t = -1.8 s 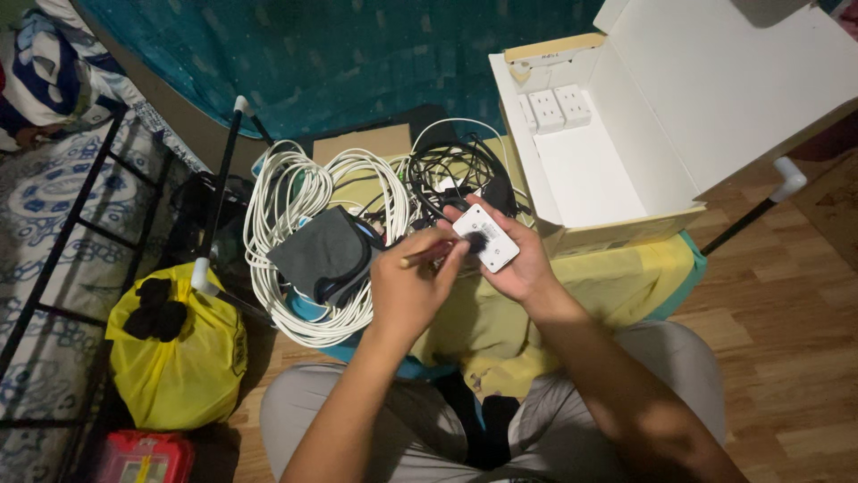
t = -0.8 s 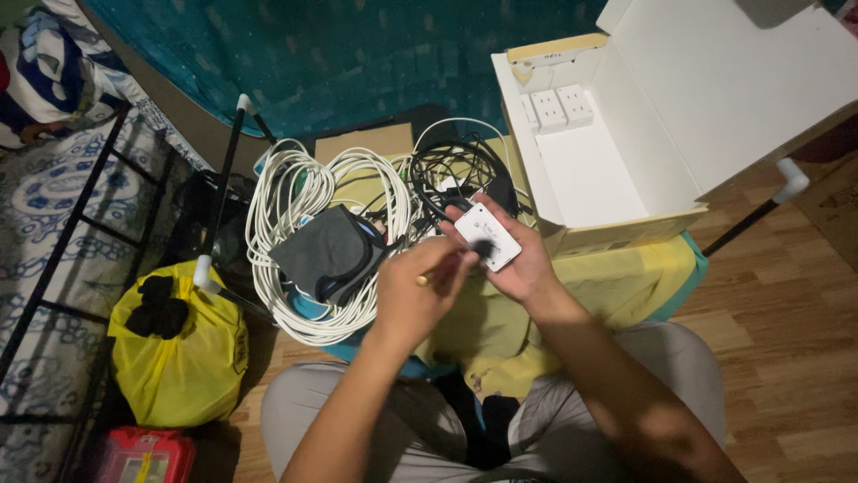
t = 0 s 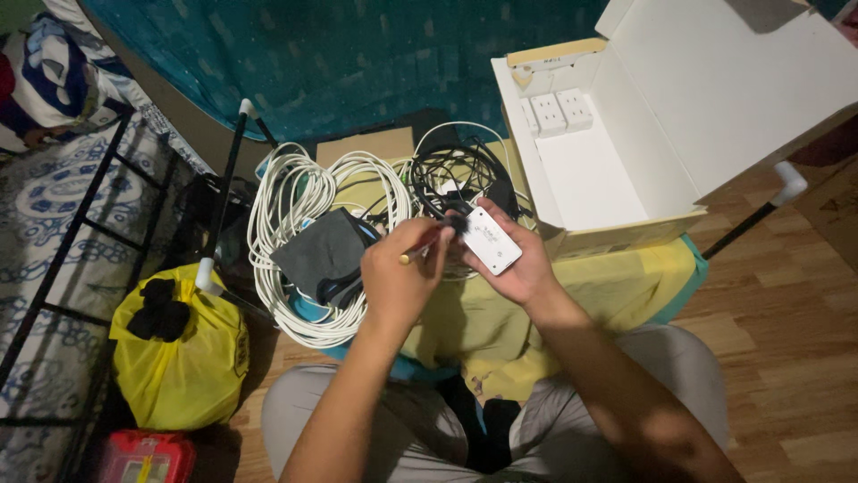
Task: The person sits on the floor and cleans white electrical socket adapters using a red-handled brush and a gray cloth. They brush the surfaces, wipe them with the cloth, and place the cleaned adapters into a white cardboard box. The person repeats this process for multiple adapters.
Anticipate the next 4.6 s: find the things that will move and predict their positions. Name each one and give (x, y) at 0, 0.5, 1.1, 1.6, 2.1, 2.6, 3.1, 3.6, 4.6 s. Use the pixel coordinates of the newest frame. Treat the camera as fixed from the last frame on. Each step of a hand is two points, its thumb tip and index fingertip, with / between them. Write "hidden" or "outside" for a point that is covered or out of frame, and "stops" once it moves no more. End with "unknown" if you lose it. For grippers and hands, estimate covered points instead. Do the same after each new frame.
red-handled brush: (429, 241) (425, 248) (431, 246) (421, 241) (428, 245) (432, 253) (431, 257) (431, 257) (428, 266)
left hand: (456, 232)/(443, 231) (458, 242)/(449, 239) (457, 234)/(443, 229) (443, 226)/(432, 222) (453, 230)/(444, 221) (460, 241)/(449, 228) (458, 241)/(447, 229) (459, 245)/(448, 232) (457, 252)/(446, 237)

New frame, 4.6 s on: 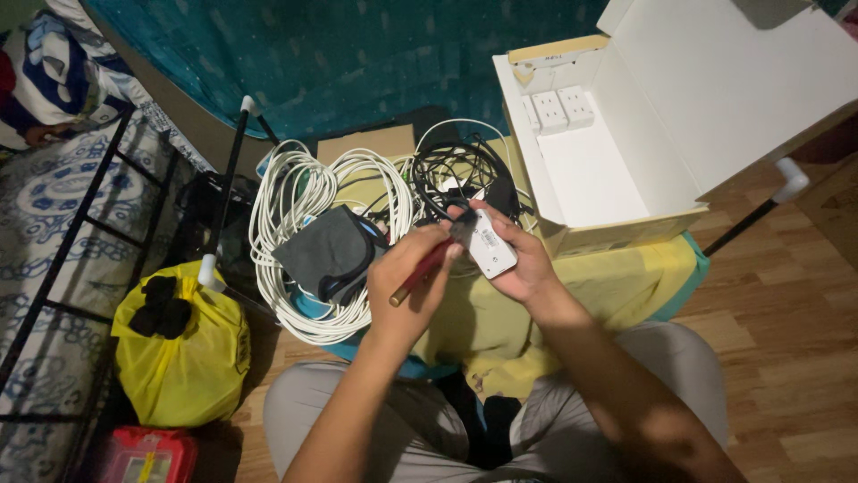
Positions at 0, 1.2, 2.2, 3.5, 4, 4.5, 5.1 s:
white socket adapter: (489, 246) (486, 244) (463, 255) (443, 244) stops
red-handled brush: (429, 263) (423, 281) (444, 258) (534, 243) (490, 245) stops
left hand: (458, 249)/(446, 234) (452, 283)/(450, 272) (429, 258)/(448, 249) (420, 229)/(440, 205) stops
right hand: (499, 225)/(473, 203) (497, 215)/(482, 208) (475, 212)/(467, 215) (488, 238)/(495, 231) (454, 248)/(461, 247) (456, 240)/(461, 240) (457, 238)/(457, 238)

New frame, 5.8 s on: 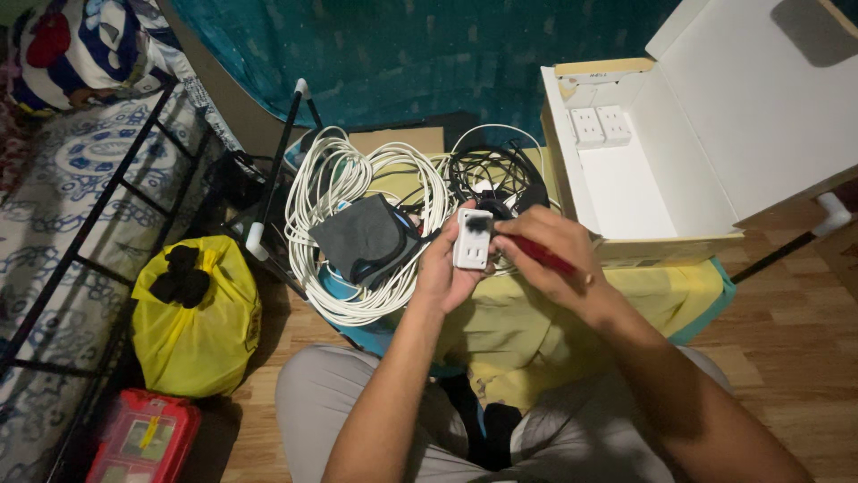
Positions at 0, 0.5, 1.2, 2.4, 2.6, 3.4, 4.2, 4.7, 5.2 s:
red-handled brush: (531, 250) (530, 262) (529, 281) (539, 225) (547, 226) (533, 239) (553, 260) (531, 267) (532, 266)
right hand: (499, 247)/(499, 230) (498, 259)/(498, 248) (494, 270)/(499, 269) (507, 225)/(516, 236) (507, 221)/(518, 232) (492, 233)/(500, 244) (508, 243)/(506, 247) (495, 255)/(499, 262) (504, 259)/(520, 272)

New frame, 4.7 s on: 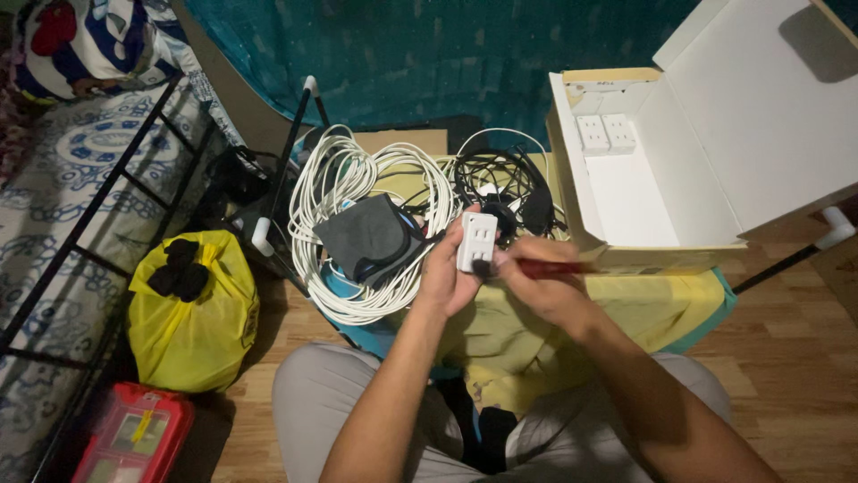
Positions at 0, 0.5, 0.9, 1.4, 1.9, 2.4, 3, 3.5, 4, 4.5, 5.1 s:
white socket adapter: (477, 243) (478, 242) (460, 238) (473, 249) (503, 288) (519, 271) (533, 262) (516, 250) (508, 252) (510, 249) (512, 244)
red-handled brush: (536, 268) (537, 267) (518, 206) (523, 215) (528, 224) (528, 224) (528, 224) (528, 224) hidden hidden hidden
gray cloth with blue lining: (370, 240) (370, 240) (370, 240) (370, 240) (370, 240) (372, 238) (371, 242) (405, 196) (483, 211) (507, 250) (491, 222)
left hand: (458, 226)/(477, 205) (459, 225)/(478, 206) (434, 223)/(462, 216) (471, 244)/(467, 230) (503, 292)/(487, 268) (340, 187)/(335, 179) (366, 234)/(339, 218) (387, 213)/(384, 171) (506, 241)/(491, 195) (527, 302)/(528, 251) (491, 243)/(482, 197)
right hand: (501, 255)/(504, 262) (509, 259)/(524, 273) (502, 214)/(518, 199) (515, 214)/(535, 180) (531, 264)/(491, 250) (544, 247)/(508, 230) (557, 237)/(523, 218) (540, 226)/(506, 214) (515, 222)/(488, 208) (539, 232)/(512, 221) (542, 216)/(505, 196)

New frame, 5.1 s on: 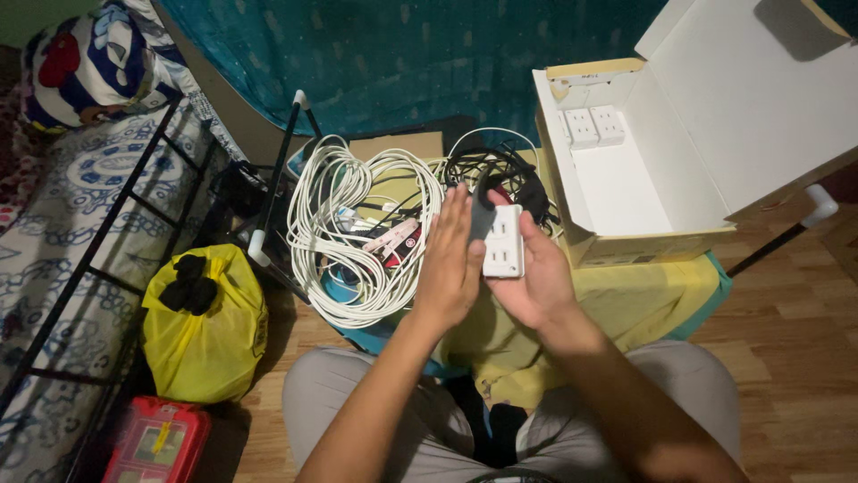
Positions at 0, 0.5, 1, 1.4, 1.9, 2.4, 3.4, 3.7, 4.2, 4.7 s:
white socket adapter: (501, 241) (509, 236) (516, 232) (519, 228) (508, 224) (498, 220) (498, 242) (506, 238) (522, 218) (521, 221)
gray cloth with blue lining: (477, 221) (507, 226) (524, 270) (492, 232) (514, 224) (468, 223) (474, 186) (489, 197) (513, 254) (499, 210)
left hand: (478, 241)/(468, 197) (540, 277)/(539, 218) (556, 331)/(556, 273) (518, 275)/(502, 222) (547, 263)/(543, 214) (473, 239)/(458, 198) (487, 212)/(466, 164) (499, 221)/(481, 171) (534, 301)/(514, 244) (514, 249)/(490, 195)
right hand: (528, 212)/(492, 195) (545, 241)/(519, 213) (528, 209)/(503, 189) (542, 210)/(501, 200) (537, 225)/(518, 193) (521, 198)/(500, 181) (499, 229)/(489, 200) (510, 222)/(503, 195) (539, 203)/(529, 179) (513, 232)/(509, 194)

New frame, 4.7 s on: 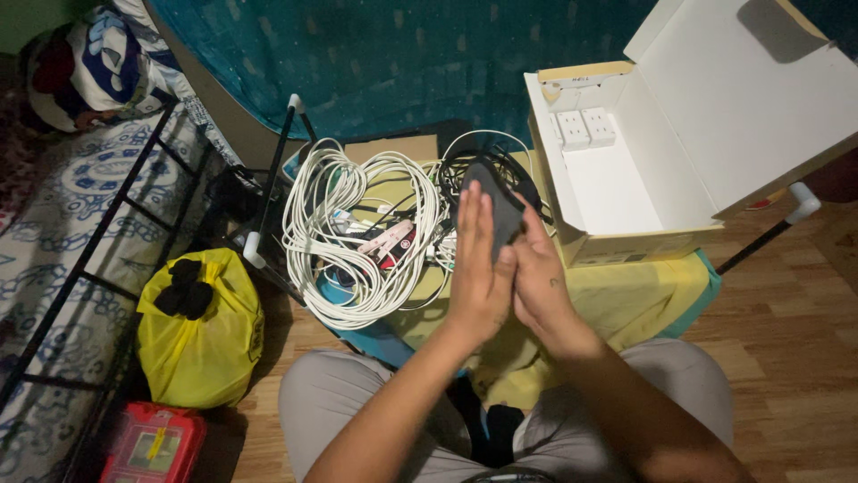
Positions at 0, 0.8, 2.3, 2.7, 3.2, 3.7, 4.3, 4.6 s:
white socket adapter: (515, 220) (514, 225) (515, 243) (522, 235) hidden hidden (520, 245) (535, 223)
gray cloth with blue lining: (492, 208) (503, 227) (479, 192) (491, 211) (512, 239) (498, 199) (506, 205) (511, 237)
left hand: (508, 246)/(483, 193) (521, 268)/(503, 213) (509, 212)/(485, 162) (519, 250)/(496, 195) (550, 290)/(535, 231) (539, 238)/(517, 179) (517, 231)/(498, 173) (540, 281)/(524, 220)
right hand: (507, 230)/(503, 193) (520, 217)/(517, 188) (531, 218)/(504, 209) (540, 208)/(513, 191) (558, 212)/(526, 192) (537, 226)/(510, 207) (539, 218)/(508, 205) (559, 204)/(527, 208)

